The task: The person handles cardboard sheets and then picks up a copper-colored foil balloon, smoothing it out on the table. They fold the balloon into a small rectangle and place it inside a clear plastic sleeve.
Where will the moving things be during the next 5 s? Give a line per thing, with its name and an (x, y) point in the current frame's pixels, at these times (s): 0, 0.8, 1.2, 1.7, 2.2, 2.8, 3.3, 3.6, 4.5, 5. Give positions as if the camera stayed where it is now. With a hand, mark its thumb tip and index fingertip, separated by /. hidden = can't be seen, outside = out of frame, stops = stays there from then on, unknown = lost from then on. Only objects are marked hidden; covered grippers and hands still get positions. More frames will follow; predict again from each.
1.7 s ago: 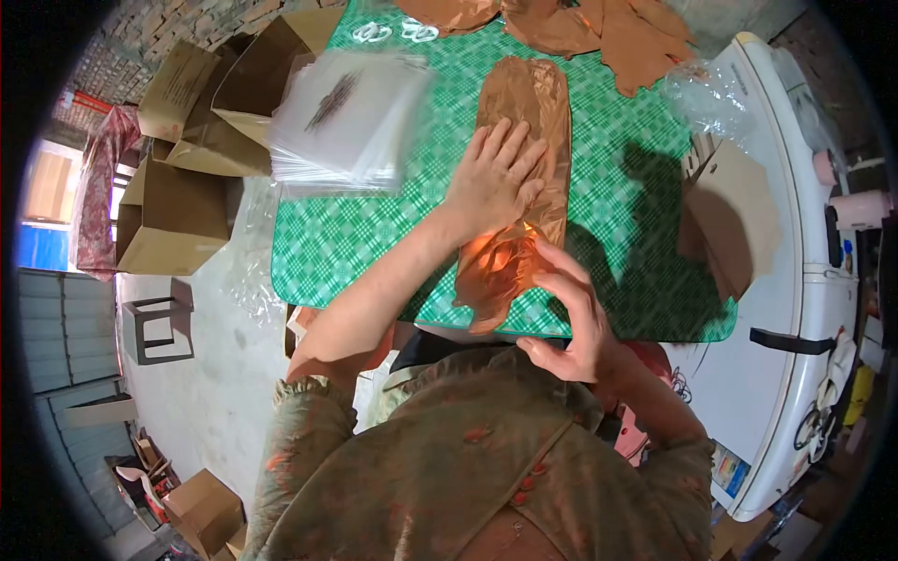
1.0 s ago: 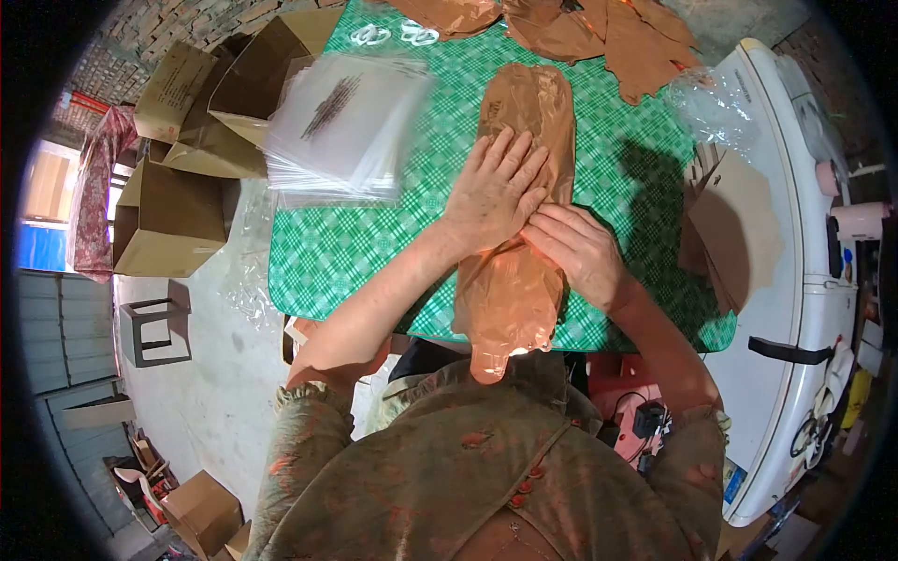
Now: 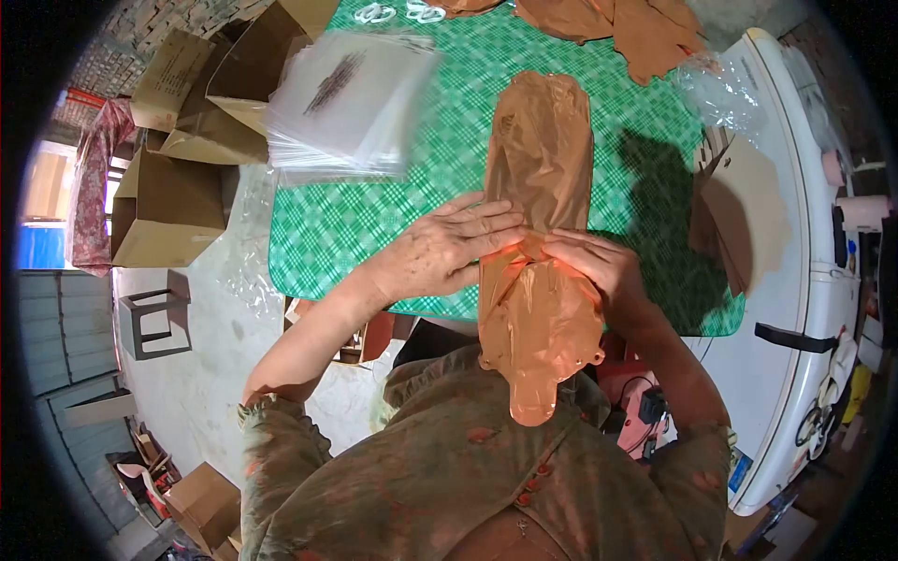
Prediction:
copper-colored foil balloon: (537, 243) (552, 149) (545, 150) (545, 144) (545, 143) (544, 139) (546, 140) (545, 139) (550, 129) (552, 130)
left hand: (473, 263)/(523, 231) (504, 176)/(497, 182) (495, 204)/(480, 200) (491, 195)/(478, 196) (489, 191)/(478, 189) (488, 182)/(476, 186) (487, 193)/(479, 187) (484, 188)/(478, 184) (539, 194)/(540, 115) (553, 212)/(558, 138)
right hand: (557, 280)/(552, 245) (572, 187)/(565, 200) (571, 184)/(572, 203) (568, 171)/(567, 187) (571, 168)/(564, 179) (568, 161)/(562, 171) stops

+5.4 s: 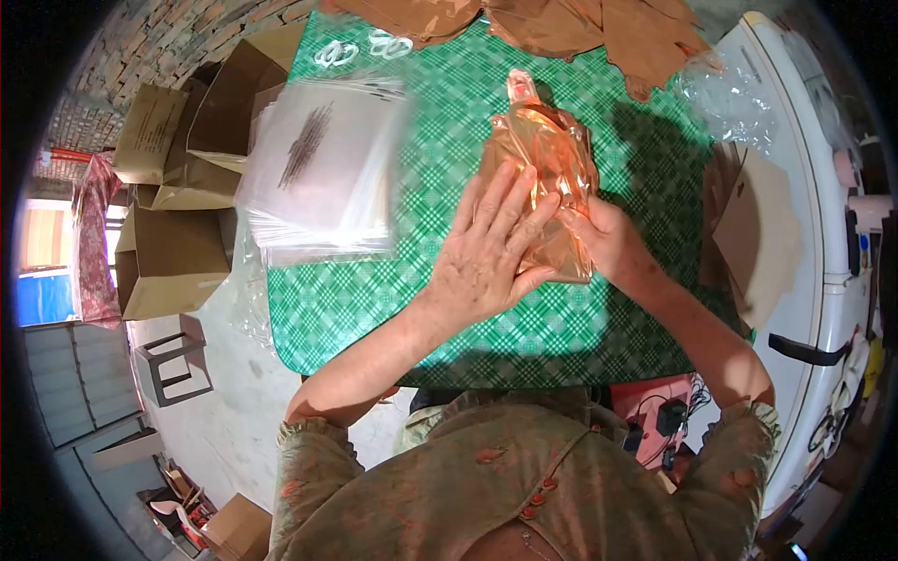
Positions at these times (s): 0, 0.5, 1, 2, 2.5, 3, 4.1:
right hand: (566, 214)/(566, 216) (558, 212)/(564, 215) (599, 275)/(605, 260) (596, 244)/(598, 213) (585, 255)/(579, 220) (589, 261)/(573, 244) (600, 267)/(586, 239)

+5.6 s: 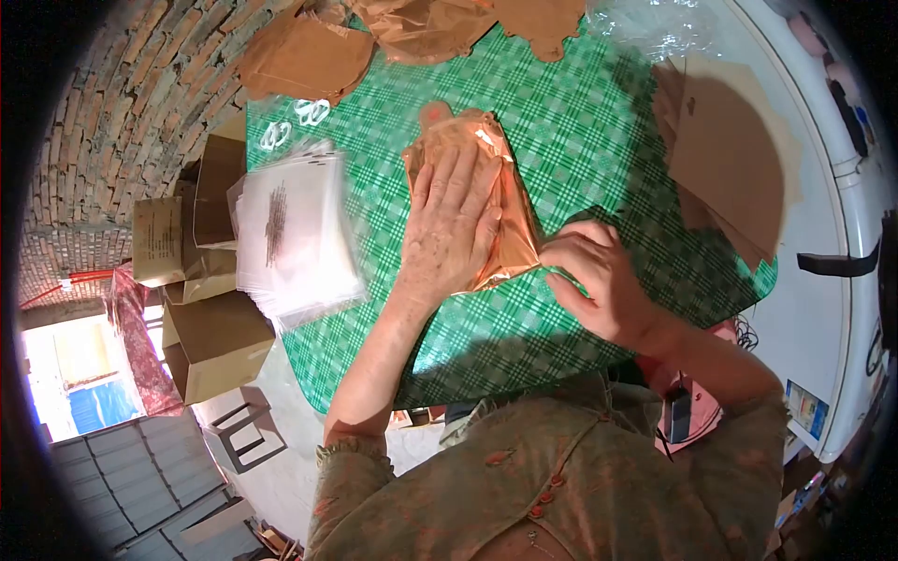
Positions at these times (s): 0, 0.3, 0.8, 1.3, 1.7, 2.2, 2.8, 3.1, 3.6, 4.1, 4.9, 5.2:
copper-colored foil balloon: (477, 201) (474, 203) (465, 203) (467, 197) (473, 197) (475, 196) (469, 206) (464, 190) (506, 334) (529, 342) (538, 325) (539, 328)
left hand: (494, 208)/(495, 159) (495, 210)/(491, 159) (502, 218)/(489, 163) (501, 219)/(477, 157) (502, 218)/(474, 155) (501, 223)/(461, 154) (486, 215)/(430, 146) (408, 189)/(369, 134) (453, 329)/(457, 301) (462, 353)/(469, 319) (513, 278)/(512, 219) (520, 286)/(517, 221)
right hand: (551, 283)/(546, 259) (537, 258)/(544, 239) (524, 253)/(521, 223) (489, 221)/(490, 152) (487, 141)/(478, 97) (477, 126)/(500, 112) (479, 145)/(479, 145) (495, 127)/(495, 122) (559, 333)/(555, 340) (580, 347)/(572, 347) (593, 342)/(571, 340) (613, 357)/(579, 327)

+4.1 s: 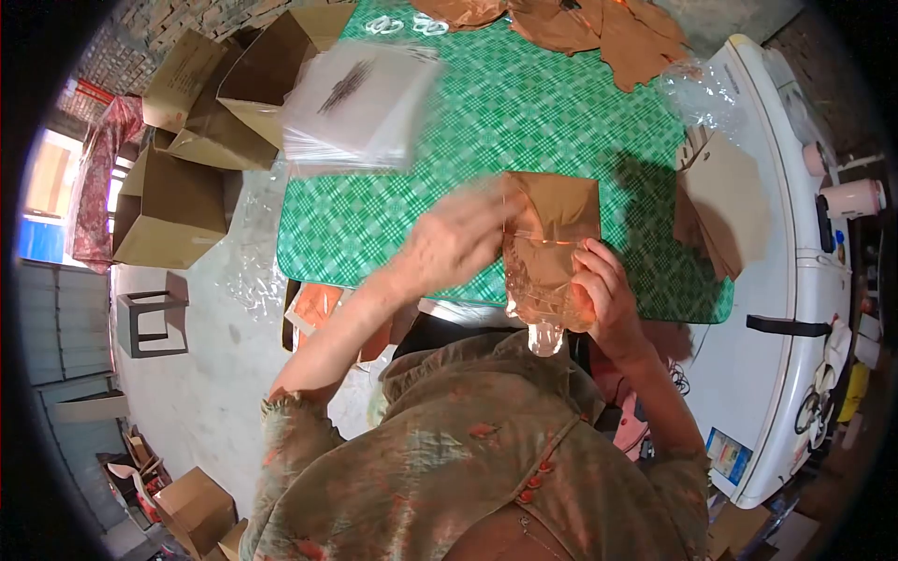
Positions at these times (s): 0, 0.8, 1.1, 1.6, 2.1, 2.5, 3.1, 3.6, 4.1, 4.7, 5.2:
copper-colored foil balloon: (550, 252) (553, 250) (557, 249) (552, 251) (553, 258) (540, 256) (534, 256) (535, 234) (534, 227) stops
left hand: (495, 235)/(522, 202) (547, 206)/(566, 162) (550, 214)/(568, 166) (550, 215)/(571, 169) (551, 213)/(570, 159) (497, 262)/(525, 213) (485, 306)/(511, 277) (497, 294)/(502, 271) (494, 271)/(482, 260) (495, 254)/(485, 254) (543, 299)/(556, 236)
right hand: (577, 286)/(578, 275) (588, 287)/(580, 268) (608, 296)/(595, 252) (579, 319)/(575, 256) (584, 315)/(577, 298) (562, 319)/(560, 302) (568, 319)/(562, 298) (574, 286)/(578, 280) (572, 260)/(581, 259) stops

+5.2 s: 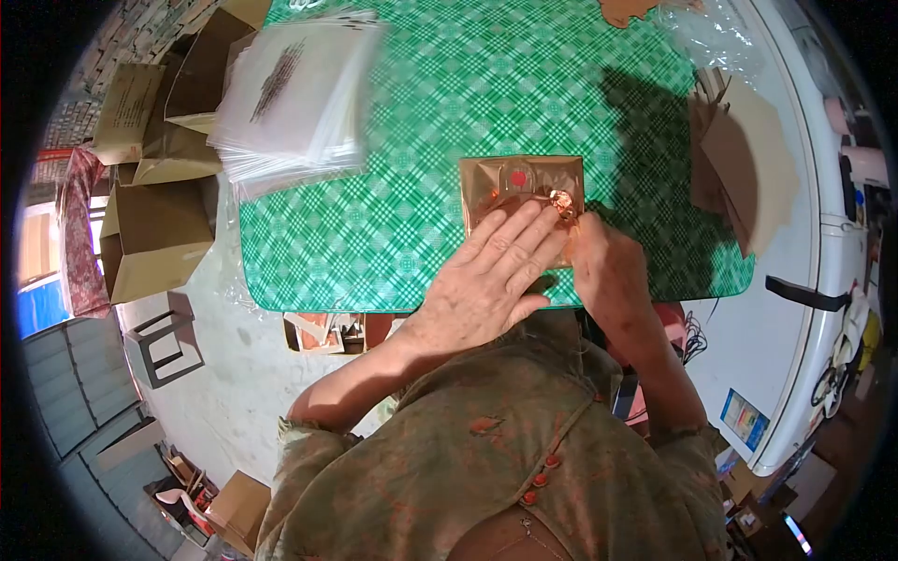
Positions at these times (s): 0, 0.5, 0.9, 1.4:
right hand: (575, 238)/(582, 238) (575, 238)/(582, 230) (532, 303)/(554, 228) (542, 301)/(565, 223)

